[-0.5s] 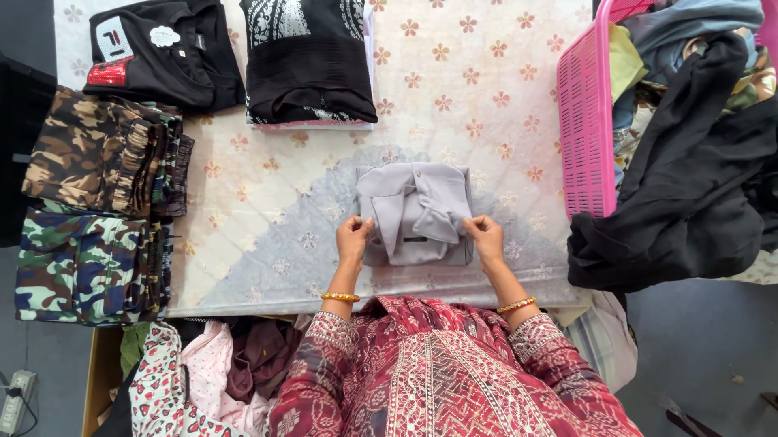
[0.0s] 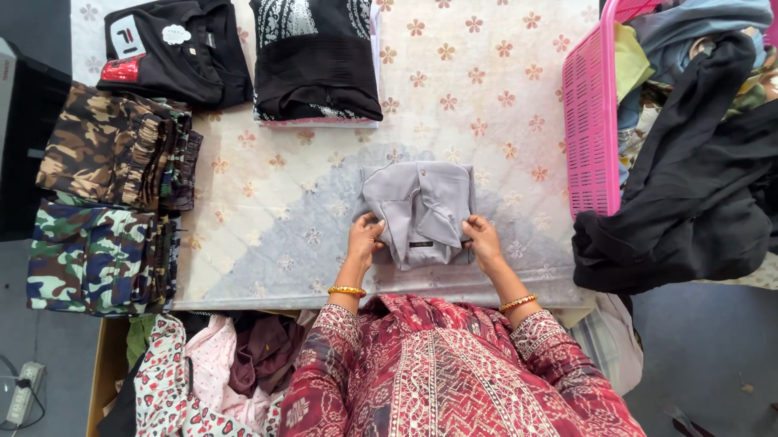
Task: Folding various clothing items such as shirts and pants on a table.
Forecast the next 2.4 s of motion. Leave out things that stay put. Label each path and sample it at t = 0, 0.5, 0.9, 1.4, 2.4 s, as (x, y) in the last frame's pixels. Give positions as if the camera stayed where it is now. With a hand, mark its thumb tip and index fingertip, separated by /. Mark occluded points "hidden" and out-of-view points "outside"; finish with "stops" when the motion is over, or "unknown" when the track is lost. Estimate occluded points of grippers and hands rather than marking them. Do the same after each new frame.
left hand: (383, 221)/(379, 215) (363, 243)/(358, 226) (368, 195)/(355, 184) (375, 189)/(364, 172) (362, 250)/(351, 250)
right hand: (466, 220)/(464, 218) (462, 241)/(467, 235) (466, 188)/(475, 186) (461, 188)/(471, 183) (460, 254)/(467, 250)

